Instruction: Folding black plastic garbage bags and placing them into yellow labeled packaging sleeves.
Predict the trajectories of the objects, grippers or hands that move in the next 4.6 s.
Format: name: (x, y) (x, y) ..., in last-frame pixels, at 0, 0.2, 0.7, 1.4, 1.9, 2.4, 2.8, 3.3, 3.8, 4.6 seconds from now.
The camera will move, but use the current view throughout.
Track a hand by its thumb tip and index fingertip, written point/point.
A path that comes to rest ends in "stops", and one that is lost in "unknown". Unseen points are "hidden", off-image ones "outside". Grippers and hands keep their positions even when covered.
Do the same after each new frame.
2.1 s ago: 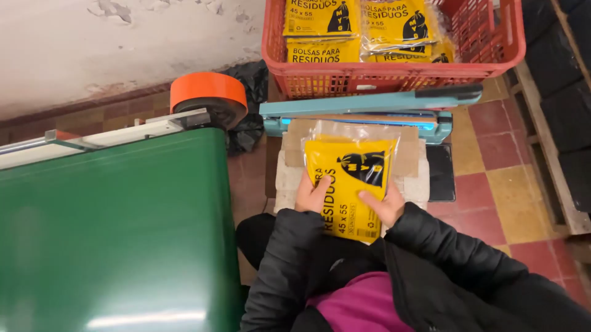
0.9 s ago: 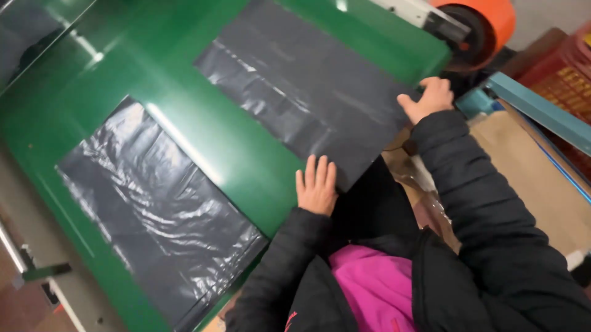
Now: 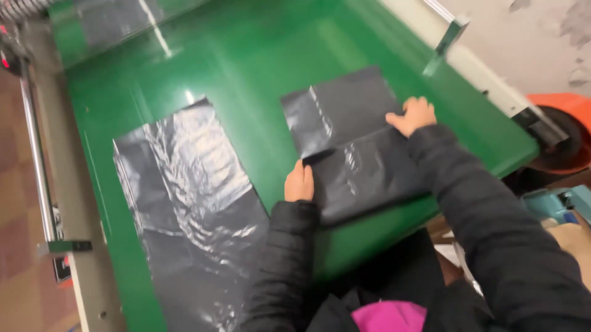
black garbage bag stack: (356, 148) (353, 149) (352, 148) (407, 161) (396, 170) (393, 182) (412, 182) (401, 175) stops
black garbage bag stack: (194, 217) (194, 217) (194, 217) (194, 217) (194, 217) (194, 217) (194, 217) (233, 245) (244, 245) (270, 210)
left hand: (308, 167)/(301, 162) (308, 167)/(304, 165) (308, 168)/(301, 178) (360, 165)/(355, 150) (347, 217)/(337, 193) (352, 184)/(346, 181) (376, 163)/(358, 169) (300, 311)/(261, 283) (287, 299)/(280, 299) (212, 258)/(206, 257)
right hand: (388, 117)/(406, 108) (376, 107)/(404, 89) (376, 91)/(378, 82) (380, 167)/(374, 144) (385, 206)/(384, 180) (426, 200)/(417, 189) (439, 196)/(446, 197) (336, 269)/(310, 252) (323, 273)/(306, 249) (310, 197)/(305, 183)

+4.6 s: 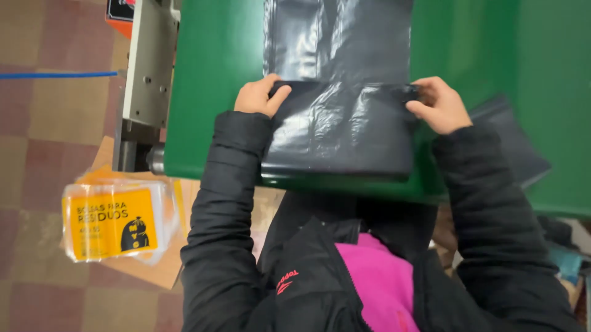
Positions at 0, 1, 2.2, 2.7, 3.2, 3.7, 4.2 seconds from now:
black garbage bag stack: (337, 92) (339, 114) (346, 130) (379, 131) (418, 129) (387, 126) (385, 127)
yellow labeled packaging sleeve: (113, 221) (113, 221) (113, 221) (113, 221) (113, 221) (113, 221) (118, 200)
left hand: (289, 89)/(281, 85) (279, 84)/(265, 88) (324, 195)/(323, 185) (350, 108)/(334, 108) (391, 136)/(385, 120) (193, 211)/(169, 214) (127, 223)/(123, 225)
right hand: (411, 103)/(416, 85) (394, 71)/(392, 56) (334, 195)/(331, 166) (409, 164)/(403, 149) (420, 122)/(413, 116) (406, 127)/(397, 125) (404, 128)/(395, 126)

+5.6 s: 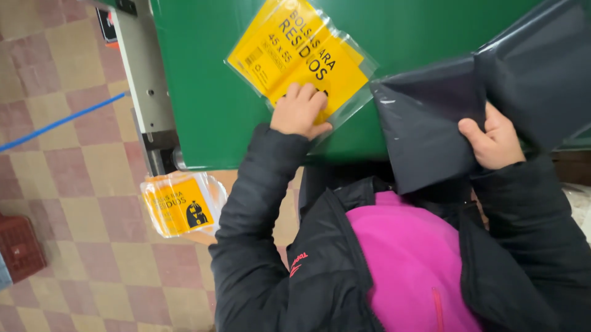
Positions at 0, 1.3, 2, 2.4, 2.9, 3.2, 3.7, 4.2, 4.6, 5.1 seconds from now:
black garbage bag stack: (540, 69) (540, 69) (540, 69) (540, 69) (540, 69) (540, 69) (540, 69) (540, 69) (546, 86) (589, 120)
black garbage bag stack: (432, 122) (410, 133) (360, 145) (365, 148) (361, 136) (361, 140) (397, 179) hidden hidden hidden
yellow labeled packaging sleeve: (309, 57) (305, 51) (308, 45) (312, 51) (306, 53) (308, 57) (389, 112) outside (444, 29) (444, 29)
yellow labeled packaging sleeve: (277, 60) hidden (263, 43) (263, 43) (263, 43) (263, 43) (263, 43) (263, 43) (292, 50) (285, 57)
left hand: (328, 124)/(319, 106) (341, 95)/(338, 94) (350, 84)/(346, 73) (360, 97)/(359, 83) (301, 133)/(293, 133) (303, 134)/(305, 137) (342, 173)/(340, 179) (355, 21)/(359, 33) (327, 114)/(319, 104) (325, 106)/(322, 105)
right hand: (460, 121)/(458, 94) (436, 138)/(433, 111) (375, 133)/(383, 109) (376, 135)/(384, 114) (380, 80)/(384, 74) (378, 80)/(379, 87) (453, 153)/(456, 163) outside (568, 97)/outside outside

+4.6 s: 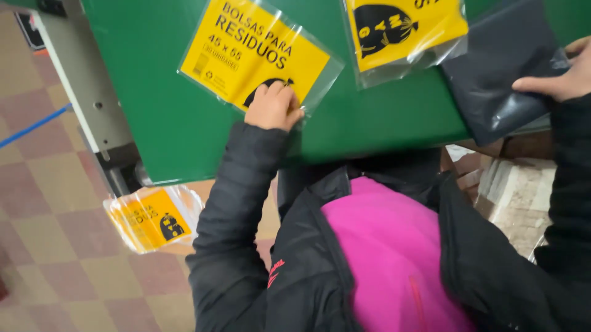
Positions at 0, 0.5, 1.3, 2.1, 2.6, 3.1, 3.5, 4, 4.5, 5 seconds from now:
black garbage bag stack: (503, 69) (540, 99) (328, 147) (334, 155) (342, 190) hidden hidden hidden hidden hidden
yellow labeled packaging sleeve: (406, 28) (406, 28) (406, 28) (406, 28) (406, 28) (406, 28) (406, 28) (406, 28) (491, 184) (540, 276)
yellow labeled packaging sleeve: (257, 57) (251, 66) (255, 61) (294, 70) (349, 156) outside outside outside outside (571, 303)
left hand: (300, 116)/(291, 107) (297, 109)/(294, 108) (313, 95)/(307, 85) (283, 155)/(283, 155) (270, 200)/(269, 202) outside (407, 6)/outside (428, 20)/outside outside (569, 267)/(586, 264)
right hand: (523, 79)/(564, 57) (554, 122)/(557, 117) (346, 151)/(342, 124) (366, 112)/(370, 121) (404, 147)/(412, 159) unknown

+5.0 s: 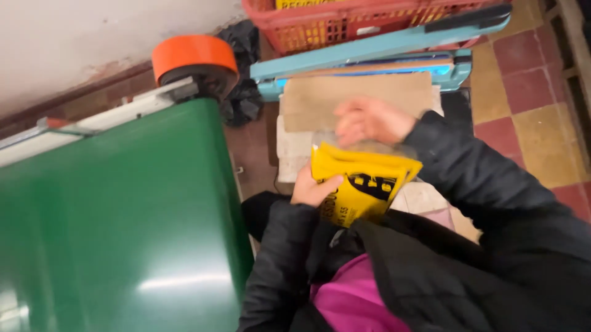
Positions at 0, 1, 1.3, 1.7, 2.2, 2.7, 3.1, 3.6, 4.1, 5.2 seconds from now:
yellow labeled packaging sleeve: (356, 192) (321, 127) (323, 113) (323, 112) (320, 112) (325, 114) (325, 114) (325, 114) (326, 119) (334, 119)
yellow labeled packaging sleeve: (365, 184) (395, 124) (397, 108) (401, 108) (399, 122) (400, 114) stops
blue heat sealer with lever arm: (374, 48) (374, 48) (374, 48) (374, 48) (374, 48) (373, 63) (369, 65) (370, 64) (369, 65) (369, 49)
left hand: (337, 178)/(335, 160) (291, 93)/(287, 100) (329, 103)/(314, 86) (349, 111)/(337, 83) (376, 124)/(366, 90) (392, 131)/(393, 97) (396, 164)/(397, 133) (372, 156)/(374, 145) (317, 127)/(298, 112) (328, 117)/(319, 114)
right hand: (360, 114)/(336, 120) (424, 85)/(428, 79) (371, 118)/(372, 85) (369, 105)/(371, 74) (379, 71)/(375, 52) (398, 50)/(400, 45) (395, 55)/(399, 49) (398, 48)/(401, 47) (396, 53)/(399, 51) (415, 109)/(433, 95)

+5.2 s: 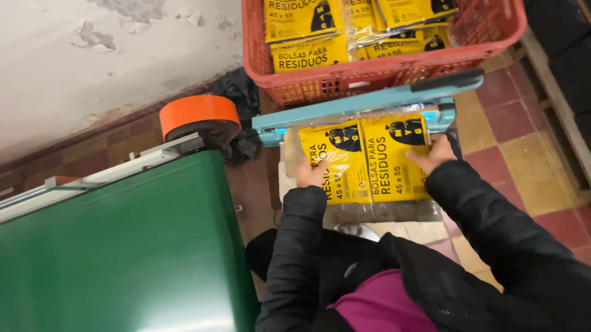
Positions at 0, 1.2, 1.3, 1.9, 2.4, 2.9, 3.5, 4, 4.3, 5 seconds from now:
yellow labeled packaging sleeve: (332, 163) (351, 215) (358, 220) (345, 7) hidden hidden hidden hidden hidden hidden
yellow labeled packaging sleeve: (397, 157) (360, 206) (366, 212) outside hidden hidden hidden hidden hidden hidden
black garbage bag stack: hidden hidden hidden outside outside (165, 324) outside outside outside outside
left hand: (326, 163)/(318, 159) (350, 211)/(340, 186) (353, 218)/(347, 193) (258, 304)/(238, 298) outside outside outside outside outside outside
right hand: (409, 154)/(425, 140) (364, 187)/(374, 144) (367, 196)/(364, 146) outside (234, 200)/(222, 182) (238, 186)/(245, 157) (165, 223)/(184, 222) (139, 271)/(135, 245) (95, 313)/(84, 310) (205, 282)/(189, 290)

